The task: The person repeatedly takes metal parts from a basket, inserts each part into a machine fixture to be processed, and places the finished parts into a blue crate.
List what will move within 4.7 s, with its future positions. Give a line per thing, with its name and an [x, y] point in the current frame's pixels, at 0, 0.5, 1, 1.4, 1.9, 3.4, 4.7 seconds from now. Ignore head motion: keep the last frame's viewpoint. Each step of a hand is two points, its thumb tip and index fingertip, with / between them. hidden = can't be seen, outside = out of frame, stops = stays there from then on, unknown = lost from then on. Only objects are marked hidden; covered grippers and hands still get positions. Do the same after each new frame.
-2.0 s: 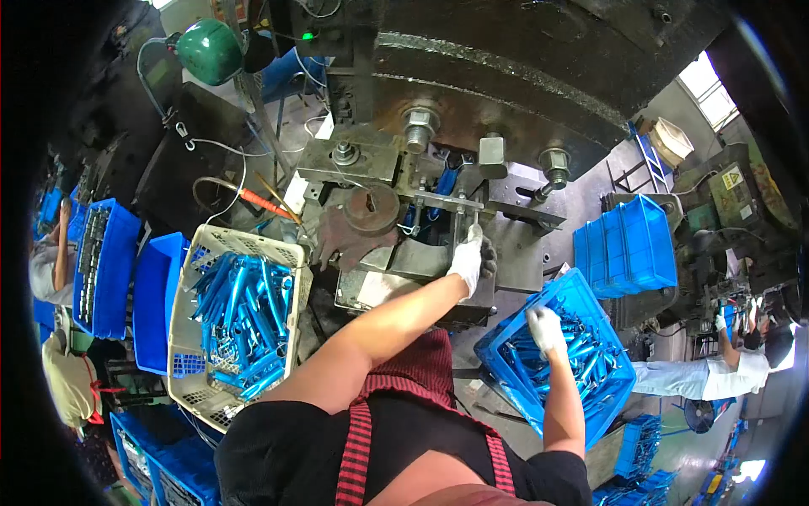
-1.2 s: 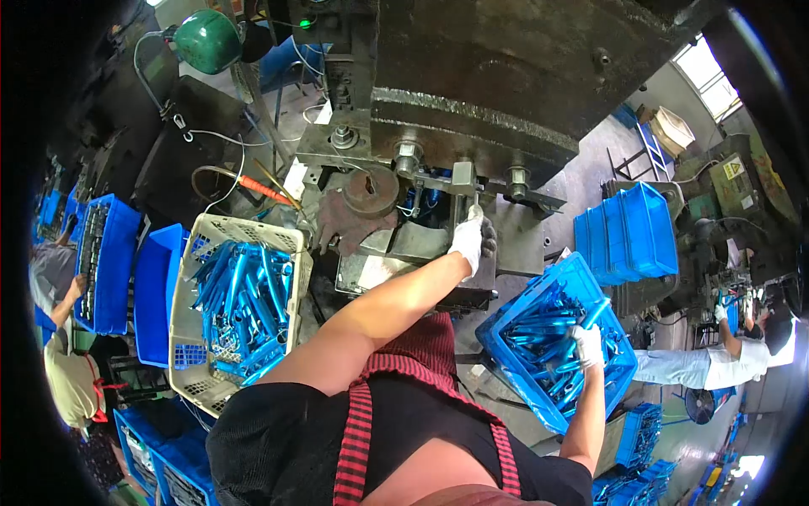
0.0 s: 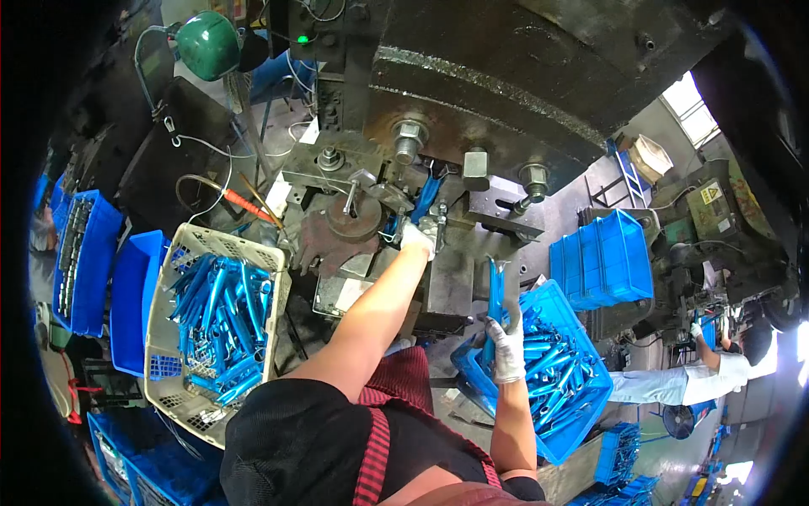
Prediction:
blue forked metal tube: [427, 196] [329, 287] hidden hidden hidden hidden hidden
blue forked metal tube: [494, 307] [448, 255] [424, 220] [425, 213] [426, 204] [428, 227] hidden
blue forked metal tube: hidden hidden hidden hidden hidden [453, 246] [428, 201]
steel clamp bar with handle: [382, 192] [382, 192] [376, 187] [425, 177] [430, 211] [377, 189] [404, 185]
left hand: [409, 210]/[425, 201] [326, 272]/[335, 285] [343, 195]/[357, 212] [429, 200]/[434, 221] [457, 237]/[468, 253] [438, 249]/[427, 239] [390, 193]/[394, 210]
right hand: [489, 319]/[498, 307] [453, 234]/[449, 236] [432, 197]/[433, 204] [438, 207]/[440, 205] [511, 373]/[515, 372] [467, 212]/[470, 213] [444, 201]/[437, 198]

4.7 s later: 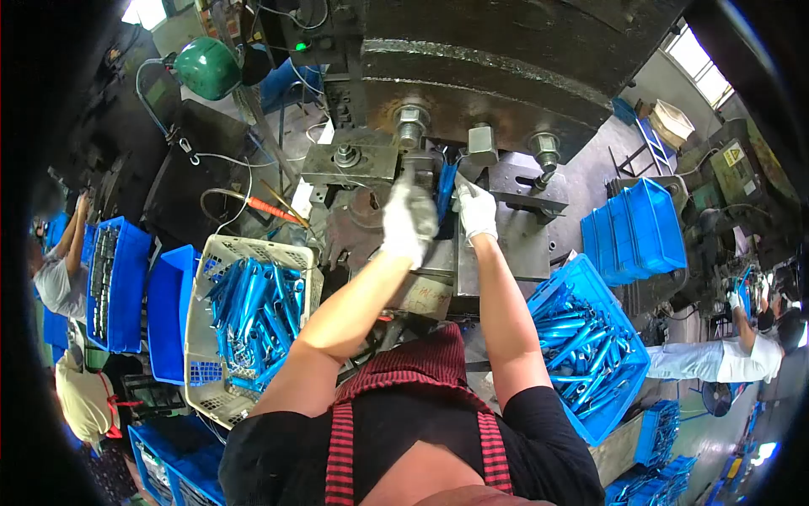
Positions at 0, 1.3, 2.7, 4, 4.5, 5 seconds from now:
blue forked metal tube: [446, 185] [450, 190] [328, 264] hidden hidden [264, 301]
blue forked metal tube: hidden hidden [456, 212] [452, 195] stops
steel clamp bar with handle: [420, 172] [451, 195] [401, 181] [457, 197] [461, 201] [407, 182]
left hand: [405, 181]/[411, 197] [477, 216]/[490, 231] [388, 266]/[389, 261] [478, 220]/[490, 235] [480, 218]/[490, 235] [448, 219]/[453, 232]
right hand: [462, 184]/[455, 181] [577, 353]/[580, 349] [459, 196]/[464, 195] [565, 329]/[565, 332] [552, 330]/[549, 335] [578, 296]/[566, 304]

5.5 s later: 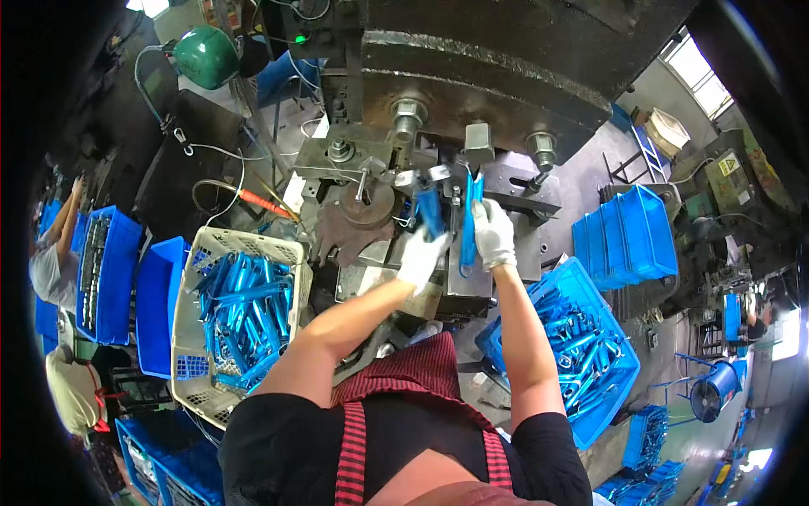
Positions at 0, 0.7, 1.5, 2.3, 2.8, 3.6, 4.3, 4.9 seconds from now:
blue forked metal tube: [430, 211] [258, 294] stops
blue forked metal tube: [470, 221] [436, 195] [438, 185] [438, 185] [445, 198] hidden hidden hidden
blue forked metal tube: hidden hidden hidden [607, 322] [477, 232] [439, 195] stops
steel clamp bar with handle: [389, 175] [398, 173] [447, 195] [397, 174] [397, 174] [408, 172] [400, 172] [442, 187]
left hand: [447, 236]/[440, 237] [375, 183]/[383, 192] [472, 219]/[481, 231] [430, 223]/[433, 234] [452, 218]/[443, 210] [392, 182]/[398, 194] [371, 181]/[385, 192] [468, 202]/[477, 216]
right hand: [476, 204]/[478, 203] [441, 181]/[449, 187] [593, 357]/[596, 357] [599, 319]/[607, 318] [480, 213]/[484, 212] [445, 176]/[452, 186] [441, 180]/[449, 186] [482, 223]/[479, 222]

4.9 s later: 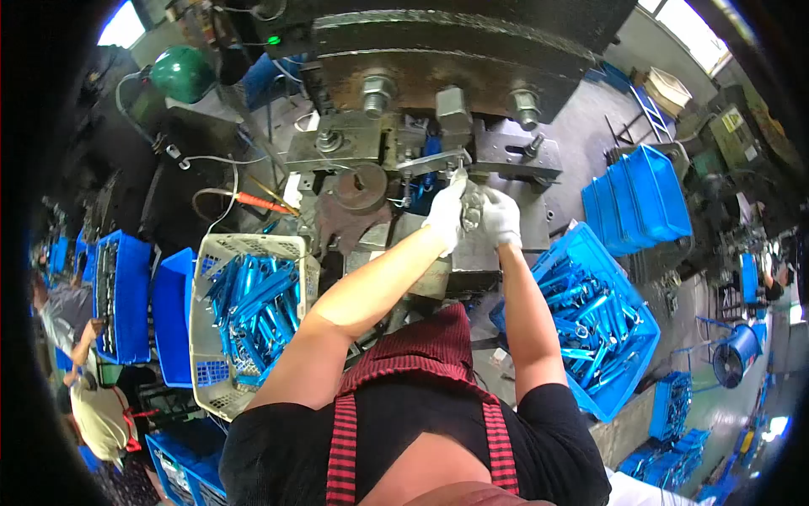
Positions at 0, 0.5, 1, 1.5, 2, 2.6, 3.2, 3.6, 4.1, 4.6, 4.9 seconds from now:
blue forked metal tube: [431, 154] [431, 154] [431, 154] [431, 165] [281, 264] hidden hidden hidden hidden hidden hidden
blue forked metal tube: hidden hidden [632, 303] [487, 218] [435, 178] stops
steel clamp bar with handle: [432, 162] [440, 169] [442, 169] [383, 160] [383, 160] [388, 152] [384, 155] [418, 139] [433, 170] stops
left hand: [460, 175]/[471, 188] [468, 189]/[478, 202] [470, 186]/[481, 199] [433, 189]/[425, 185] [326, 236]/[343, 234] [363, 165]/[372, 175] [356, 169]/[368, 175] [427, 162]/[438, 174] [466, 190]/[478, 199] [465, 188]/[478, 201] [471, 182]/[480, 195]
right hand: [479, 195]/[477, 194] [613, 310]/[615, 310] [629, 291]/[635, 303] [491, 200]/[494, 204] [437, 155]/[446, 159] [433, 153]/[441, 159] [433, 156]/[443, 159] [453, 167]/[451, 171] [570, 302]/[572, 304] [592, 320]/[591, 319] [586, 264]/[602, 262]

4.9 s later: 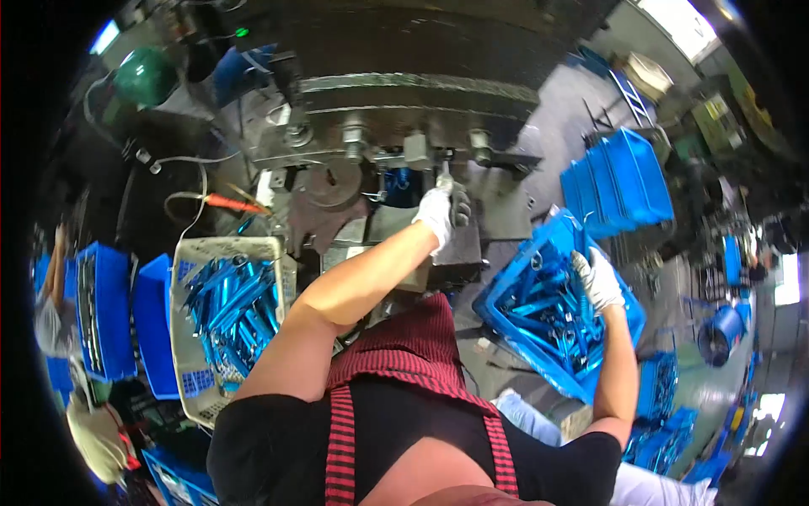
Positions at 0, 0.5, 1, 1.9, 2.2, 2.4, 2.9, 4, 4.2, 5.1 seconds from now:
blue forked metal tube: [401, 180] [411, 150] hidden hidden hidden hidden hidden hidden hidden hidden
blue forked metal tube: [584, 266] [450, 190] [406, 172] [407, 152] [407, 152] [407, 152] [407, 152] hidden hidden hidden
blue forked metal tube: hidden hidden hidden hidden hidden hidden [563, 262] [405, 167] [405, 160] [413, 155]
steel clamp bar with handle: [415, 158] [355, 150] [355, 150] [411, 159] [411, 159] [412, 158] [383, 150] [352, 151] [374, 139] [415, 159]
left hand: [450, 172]/[460, 186] [420, 173]/[408, 166] [290, 223]/[306, 224] [447, 181]/[457, 194] [447, 179]/[458, 197] [447, 180]/[458, 195] [396, 175]/[404, 184] [316, 166]/[327, 180] [359, 153]/[368, 169] [447, 179]/[458, 195]
right hand: [572, 255]/[587, 251] [452, 167]/[458, 168] [409, 148]/[416, 156] [570, 276]/[571, 279] [523, 281]/[523, 280] [545, 294]/[545, 294] [569, 245]/[555, 255] [410, 148]/[421, 151] [411, 149]/[422, 151] [529, 304]/[526, 305]

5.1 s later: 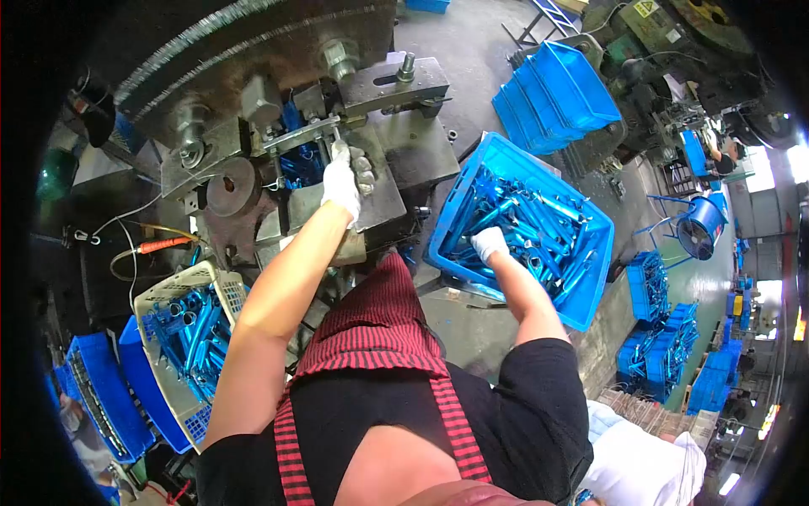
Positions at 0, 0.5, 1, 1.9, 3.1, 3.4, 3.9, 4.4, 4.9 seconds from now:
blue forked metal tube: [297, 130] [300, 128] [303, 127] [168, 332] stops
blue forked metal tube: hidden [515, 227] [345, 158] [290, 124] [294, 162] [298, 129] [216, 242] hidden hidden
blue forked metal tube: hidden hidden hidden hidden [497, 200] [422, 167] [321, 144] [293, 147] [289, 126]
steel clamp bar with handle: [302, 134] [280, 142] [248, 147] [253, 128] [303, 131] [242, 148] [242, 148] [245, 146] [307, 134]
left hand: [340, 141]/[357, 154] [269, 142]/[290, 154] [318, 142]/[308, 137] [250, 139]/[261, 157] [342, 138]/[352, 148] [316, 162]/[318, 164] [265, 222]/[273, 224] [211, 179]/[223, 184] [341, 141]/[353, 154]
right hand: [481, 241]/[479, 242] [495, 195]/[504, 195] [349, 134]/[360, 131] [296, 125]/[310, 126] [486, 195]/[501, 174] [427, 158]/[423, 153] [310, 126]/[320, 121] [291, 124]/[304, 128] [461, 143]/[461, 141]

